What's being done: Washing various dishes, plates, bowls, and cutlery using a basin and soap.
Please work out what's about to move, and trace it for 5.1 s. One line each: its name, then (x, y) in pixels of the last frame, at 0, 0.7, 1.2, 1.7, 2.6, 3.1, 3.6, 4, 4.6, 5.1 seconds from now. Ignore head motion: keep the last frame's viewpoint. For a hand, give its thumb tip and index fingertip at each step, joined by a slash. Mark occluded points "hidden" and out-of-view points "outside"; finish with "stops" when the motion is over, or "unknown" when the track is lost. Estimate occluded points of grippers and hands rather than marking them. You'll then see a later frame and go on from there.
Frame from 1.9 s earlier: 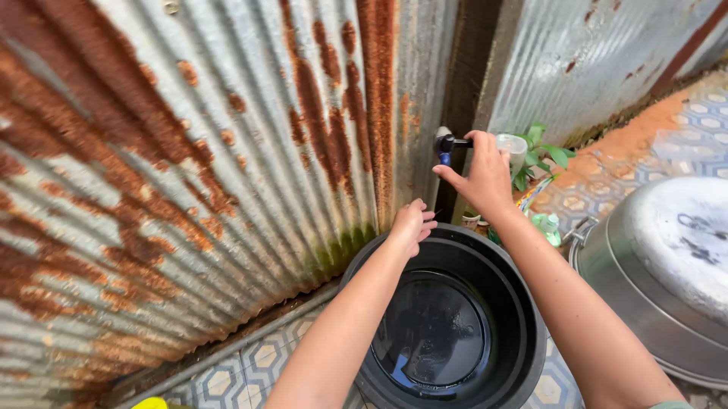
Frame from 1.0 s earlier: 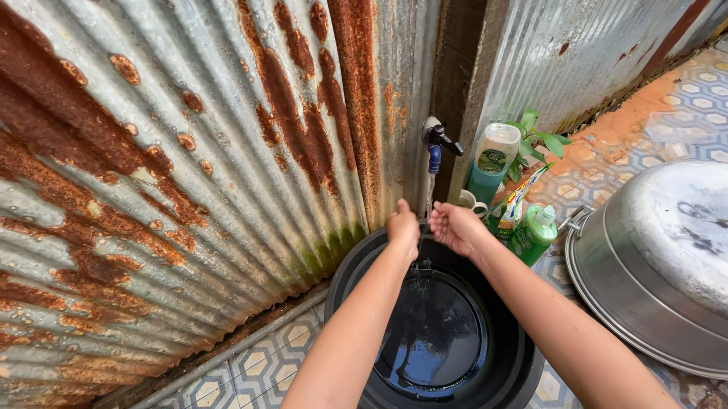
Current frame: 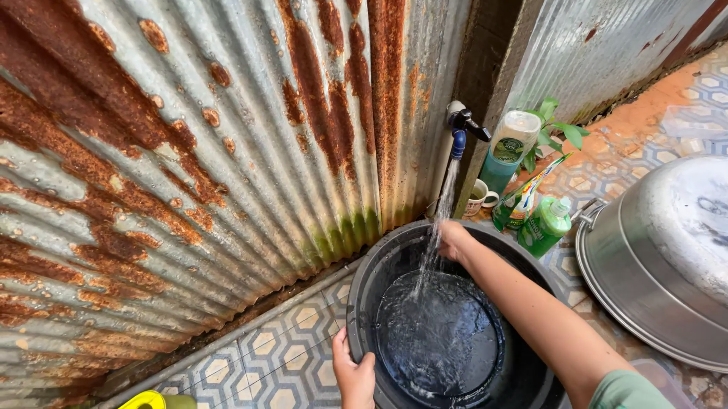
black plastic basin: (453, 323) (452, 295) (457, 289) (444, 291) (433, 319) (397, 363) (389, 336) (429, 342) (447, 312) (446, 309)
left hand: (371, 354)/(350, 325) (368, 324)/(350, 286) (374, 317)/(360, 278) (364, 317)/(349, 279) (349, 341)/(315, 309) (305, 283)/(274, 283) (308, 257)/(278, 273) (315, 295)/(301, 297) (365, 341)/(339, 315) (432, 249)/(437, 249)
right hand: (430, 224)/(428, 230) (426, 266)/(457, 257) (378, 303)/(374, 270) (461, 338)/(465, 295) (502, 283)/(492, 246) (481, 344)/(461, 337) (475, 362)/(465, 355) (511, 322)/(491, 290) (530, 275)/(534, 242) outside

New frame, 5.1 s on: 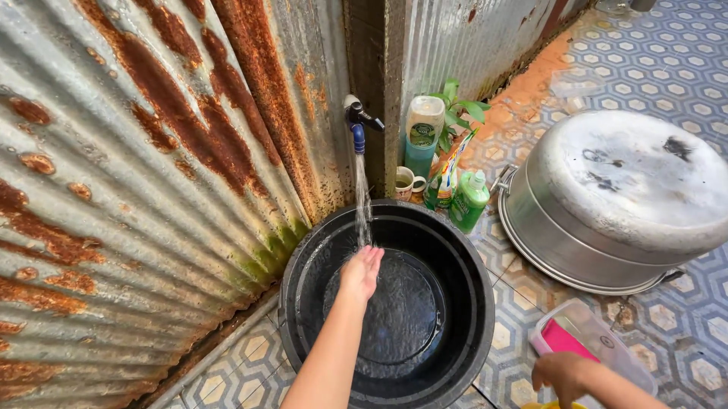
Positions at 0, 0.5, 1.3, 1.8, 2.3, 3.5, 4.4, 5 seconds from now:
yellow water dipper: (548, 404) (573, 367) (359, 282) (363, 275) (300, 293) (352, 272) (352, 274) (292, 340)
clear plastic container: (591, 350) (591, 350) (591, 350) (591, 350) (591, 350) (591, 350) (551, 307) outside
pink sponge: (566, 341) (566, 341) (566, 341) (566, 341) (566, 341) (566, 341) (525, 300) outside
left hand: (366, 248)/(371, 245) (336, 228)/(350, 252) (348, 298)/(349, 292) (371, 295)/(348, 274) (320, 323)/(266, 297) (368, 304)/(342, 287) (371, 278)/(364, 267) outside
right hand: outside/(537, 392) (564, 346)/(551, 339) (366, 241)/(365, 242) (366, 235)/(354, 234) (337, 245)/(323, 238) (511, 275)/(523, 262) (530, 333)/(513, 237) outside

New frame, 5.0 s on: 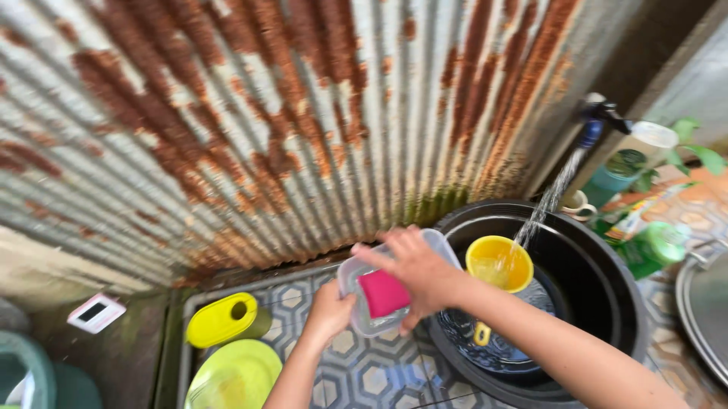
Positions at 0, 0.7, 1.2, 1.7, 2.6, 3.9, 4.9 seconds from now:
yellow water dipper: (498, 266) (499, 263) (525, 247) (534, 243) (378, 289) (506, 279) (507, 266)
clear plastic container: (396, 284) (353, 313) (363, 318) (363, 318) (360, 325) (357, 296) (368, 305)
pink sponge: (383, 292) (353, 324) (362, 329) (362, 329) hidden (342, 287) (390, 341)
left hand: (354, 296)/(357, 292) (356, 344)/(354, 342) (348, 345)/(320, 345) (335, 303)/(331, 296) (380, 323)/(380, 305) (348, 276)/(350, 276) (380, 348)/(396, 334)
right hand: (409, 333)/(353, 247) (496, 279)/(487, 292) (521, 266)/(526, 273) (531, 269)/(534, 273) (413, 337)/(420, 328) (511, 306)/(511, 309) (507, 294)/(510, 299)

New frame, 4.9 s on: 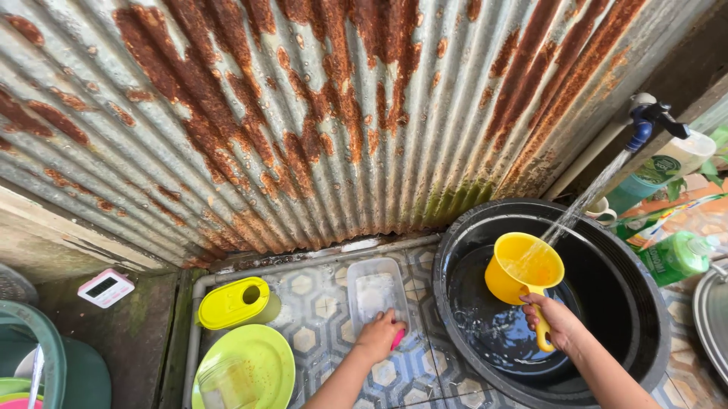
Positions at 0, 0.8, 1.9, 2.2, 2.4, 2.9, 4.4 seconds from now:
yellow water dipper: (524, 268) (526, 264) (423, 267) (524, 264) (518, 275) (472, 295) (472, 295)
clear plastic container: (378, 298) (379, 298) (379, 294) (393, 298) (396, 298) (372, 299) (377, 312)
pink sponge: (398, 336) (398, 332) (405, 305) (378, 290) (368, 289) (398, 335) hidden
left hand: (388, 342)/(405, 329) (393, 346)/(401, 322) (415, 313)/(414, 294) (381, 279)/(385, 275) (372, 274)/(377, 273) (401, 343)/(405, 328) (615, 272)/(614, 267)
right hand: (522, 297)/(524, 301) (527, 291)/(529, 293) (465, 321)/(465, 311) (520, 305)/(523, 308) (523, 309)/(523, 316) (557, 279)/(569, 287) (673, 220)/(670, 215)

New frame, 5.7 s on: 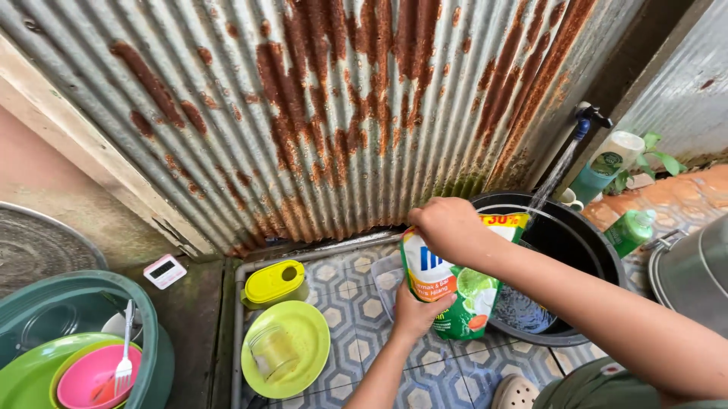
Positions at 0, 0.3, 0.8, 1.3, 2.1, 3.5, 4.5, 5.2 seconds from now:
Mama Lemon dish soap pouch: (457, 278) (450, 289) (454, 275) (461, 270) (457, 267) (454, 263) stops
left hand: (455, 296)/(438, 272) (447, 306)/(443, 288) (456, 292)/(458, 285) (459, 287)/(468, 285) (454, 286)/(465, 284) (451, 281)/(460, 278) stops
right hand: (417, 231)/(422, 225) (406, 230)/(404, 202) (457, 253)/(458, 251) (459, 254)/(459, 249) (453, 250)/(455, 247) (449, 244)/(452, 239) stops

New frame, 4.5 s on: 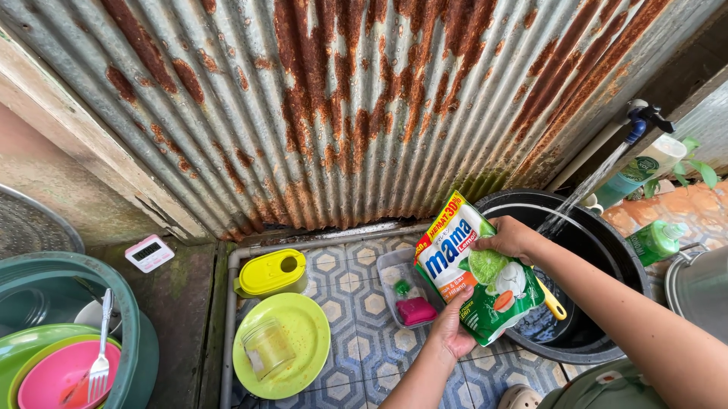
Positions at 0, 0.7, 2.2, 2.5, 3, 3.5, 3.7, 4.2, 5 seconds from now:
yellow water dipper: (551, 300) (551, 300) (551, 300) (551, 300) (551, 300) (551, 300) (551, 300) (551, 300) (507, 255)
Mama Lemon dish soap pouch: (477, 270) (477, 270) (477, 290) (482, 298) (497, 298) (715, 197) (704, 188) (649, 217) (642, 221)
left hand: (471, 288)/(480, 283) (471, 288)/(481, 283) (478, 310)/(472, 296) (474, 316)/(465, 298) (481, 310)/(473, 290) (601, 246)/(582, 213) (591, 245)/(575, 221) (547, 244)/(543, 238) (455, 228)/(453, 220)
right hand: (470, 247)/(471, 241) (471, 247)/(473, 241) (497, 277)/(493, 273) (509, 271)/(503, 262) (531, 271)/(526, 261) outside outside (678, 211)/(677, 214) (521, 267)/(525, 285)

